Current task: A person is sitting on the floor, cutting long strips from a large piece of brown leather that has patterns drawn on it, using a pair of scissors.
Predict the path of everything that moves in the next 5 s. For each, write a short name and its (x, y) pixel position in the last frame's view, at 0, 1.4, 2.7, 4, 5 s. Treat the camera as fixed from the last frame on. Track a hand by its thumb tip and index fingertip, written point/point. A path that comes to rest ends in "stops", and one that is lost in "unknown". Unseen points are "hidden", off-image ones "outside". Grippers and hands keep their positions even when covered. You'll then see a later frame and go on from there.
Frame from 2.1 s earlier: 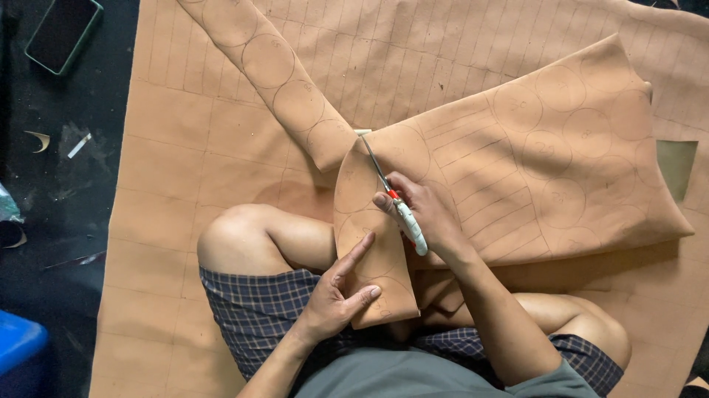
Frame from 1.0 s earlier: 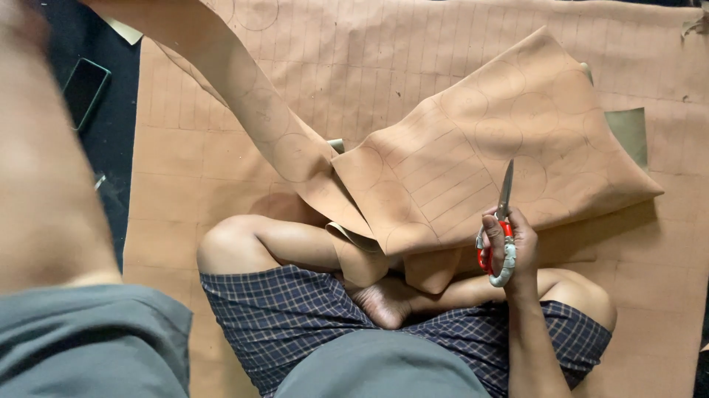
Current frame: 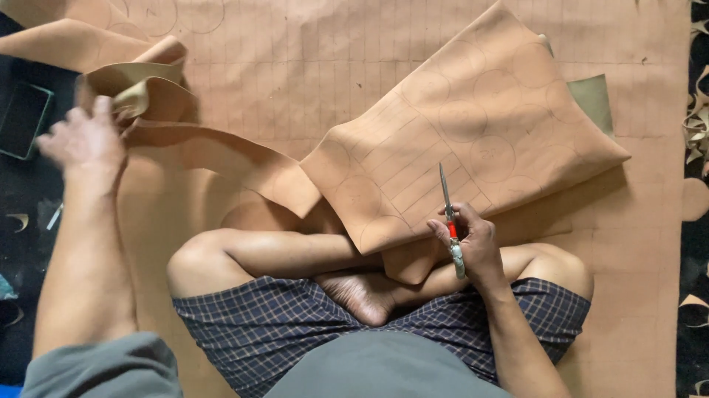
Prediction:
scissors with red and white handles: (452, 228) (471, 217) (468, 297) (461, 313) (454, 312)
large patterned brown leather piece: (460, 138) (394, 94) (406, 128) (407, 157) (400, 165)
curled leather strip with green backing: (127, 77) (155, 93) stops
left hand: (139, 133)/(120, 116) (356, 181)/(344, 189) (411, 239)/(391, 232) (414, 271)/(401, 245) (409, 283)/(402, 259)
right hand: (429, 223)/(439, 218) (454, 206)/(465, 197) (458, 297)/(446, 291) (442, 313)/(442, 306) (436, 311)/(435, 308)

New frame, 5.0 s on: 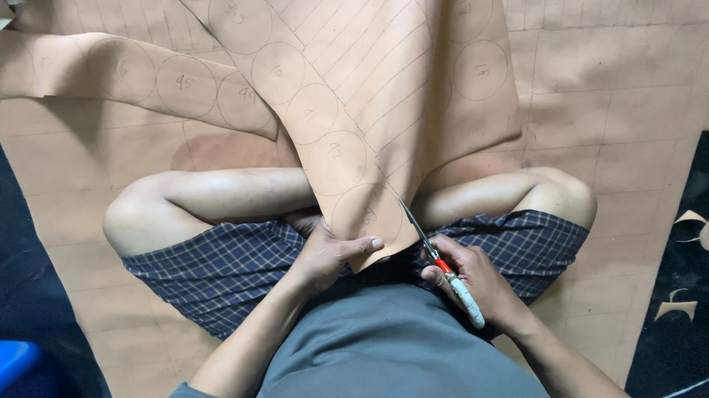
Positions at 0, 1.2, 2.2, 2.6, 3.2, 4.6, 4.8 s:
scissors with red and white handles: (440, 262) (415, 239) (396, 228) (396, 226) (390, 214) (361, 194) (366, 200)
large patterned brown leather piece: (377, 83) (355, 77) (352, 76) (343, 74) (337, 76) (331, 56) (332, 60)
left hand: (389, 235)/(380, 207) (391, 257)/(385, 241) (370, 238)/(363, 208) (348, 234)/(283, 176) (352, 257)/(347, 200) (317, 185)/(301, 147) (304, 183)/(281, 139)
right hand: (419, 263)/(420, 256) (395, 247)/(400, 245) (376, 227)/(385, 229) (377, 221)/(385, 227) (370, 214)/(386, 222) (342, 201)/(354, 201) (345, 207)/(356, 206)

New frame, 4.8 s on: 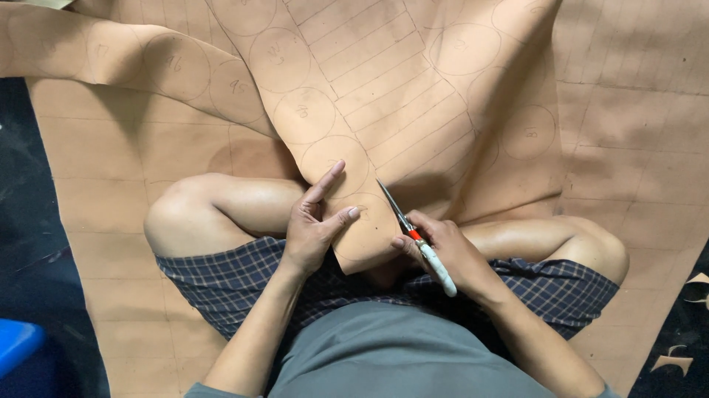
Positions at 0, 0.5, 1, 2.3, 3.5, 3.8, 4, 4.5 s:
scissors with red and white handles: (414, 234) (413, 240) (403, 232) (387, 219) (353, 192) (348, 187) (342, 173) (330, 157)
large patterned brown leather piece: (404, 94) (399, 98) (396, 95) (394, 103) (384, 85) (383, 89) (381, 90) (387, 90)
left hand: (357, 209)/(338, 162) (355, 219)/(341, 168) (358, 231)/(348, 179) (356, 261)/(349, 202) (348, 276)/(338, 213) (347, 280)/(338, 213) (346, 281)/(338, 216) (345, 285)/(337, 221)
right hand: (395, 239)/(402, 237) (392, 244)/(400, 252) (379, 240)/(388, 239) (369, 220)/(377, 225) (329, 187)/(349, 205) (325, 181)/(346, 201) (319, 173)/(341, 191) (307, 150)/(328, 172)

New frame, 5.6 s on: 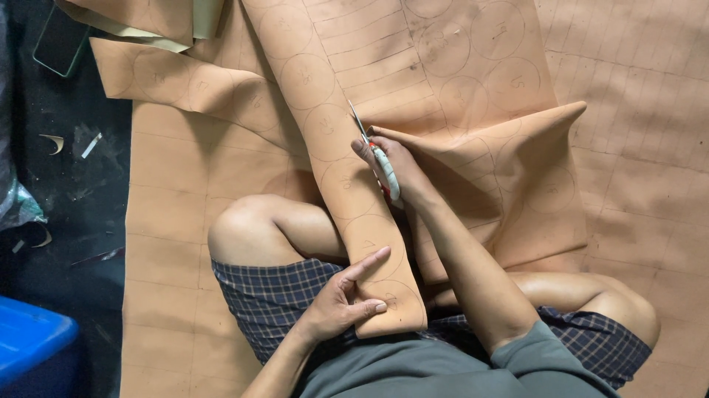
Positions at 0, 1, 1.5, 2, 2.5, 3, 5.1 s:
scissors with red and white handles: (372, 148) (455, 234) (463, 259) (432, 244) (417, 239) (397, 223) hidden
large patterned brown leather piece: (438, 116) (426, 96) (415, 112) (403, 115) (402, 116) (391, 114) (495, 126)
left hand: (385, 305)/(385, 250) (389, 207)/(384, 183) (399, 251)/(399, 222) (378, 247)/(372, 205) (372, 253)/(364, 208) (364, 252)/(354, 204) (404, 272)/(394, 206)
right hand: (353, 141)/(373, 162) (437, 235)/(439, 246) (442, 262)/(446, 273) (409, 251)/(412, 248) (397, 240)/(410, 251) (377, 222)/(392, 233) unknown

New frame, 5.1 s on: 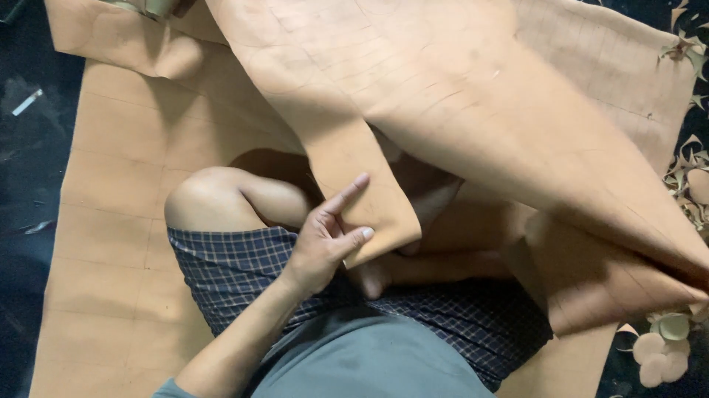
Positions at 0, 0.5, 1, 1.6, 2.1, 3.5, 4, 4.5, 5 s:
scissors with red and white handles: hidden (507, 312) (467, 266) (472, 290) (451, 266) (423, 236) (410, 217) (400, 209) (395, 197)
large patterned brown leather piece: (454, 105) (468, 172) (467, 172) (474, 184) (470, 176) (457, 158) (452, 147) (442, 160) (436, 160)
left hand: (374, 232)/(366, 175) (411, 330)/(429, 278) (395, 243)/(402, 228) (397, 241)/(392, 208) (397, 250)/(391, 214) (385, 253)/(374, 207) (382, 259)/(375, 211) stops

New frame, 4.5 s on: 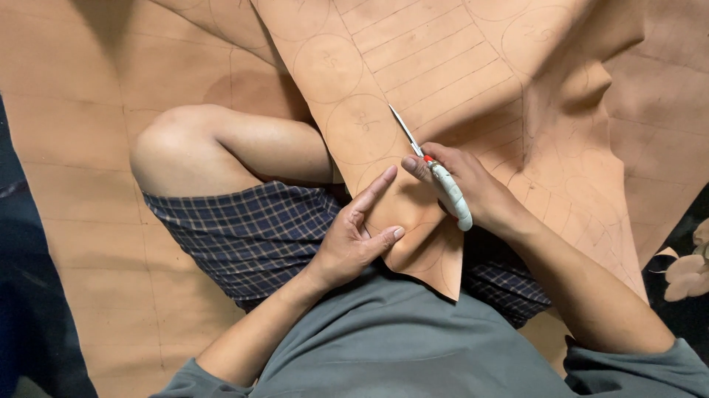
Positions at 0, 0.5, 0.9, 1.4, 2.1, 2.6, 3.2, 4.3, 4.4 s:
scissors with red and white handles: (428, 160) (422, 147) (403, 126) (390, 115) (416, 124) (403, 119) (380, 90) (372, 72) (372, 72)
large patterned brown leather piece: (493, 88) (484, 90) (486, 89) (486, 84) (488, 70) (481, 65) (473, 55) (467, 29) (473, 34)
left hand: (399, 228)/(388, 165) (400, 233)/(389, 168) (392, 231)/(383, 167) (390, 232)/(383, 170) (361, 120)/(346, 89) (358, 129)/(343, 92) (354, 134)/(338, 94) (312, 54)/(288, 14) (312, 46)/(298, 23)
right hand: (401, 158)/(424, 180) (398, 140)/(416, 167) (376, 122)/(397, 143) (366, 114)/(389, 135) (389, 127)/(401, 141) (378, 114)/(397, 138) (357, 89)/(371, 108) (356, 78)/(358, 83) (354, 79)/(360, 87)

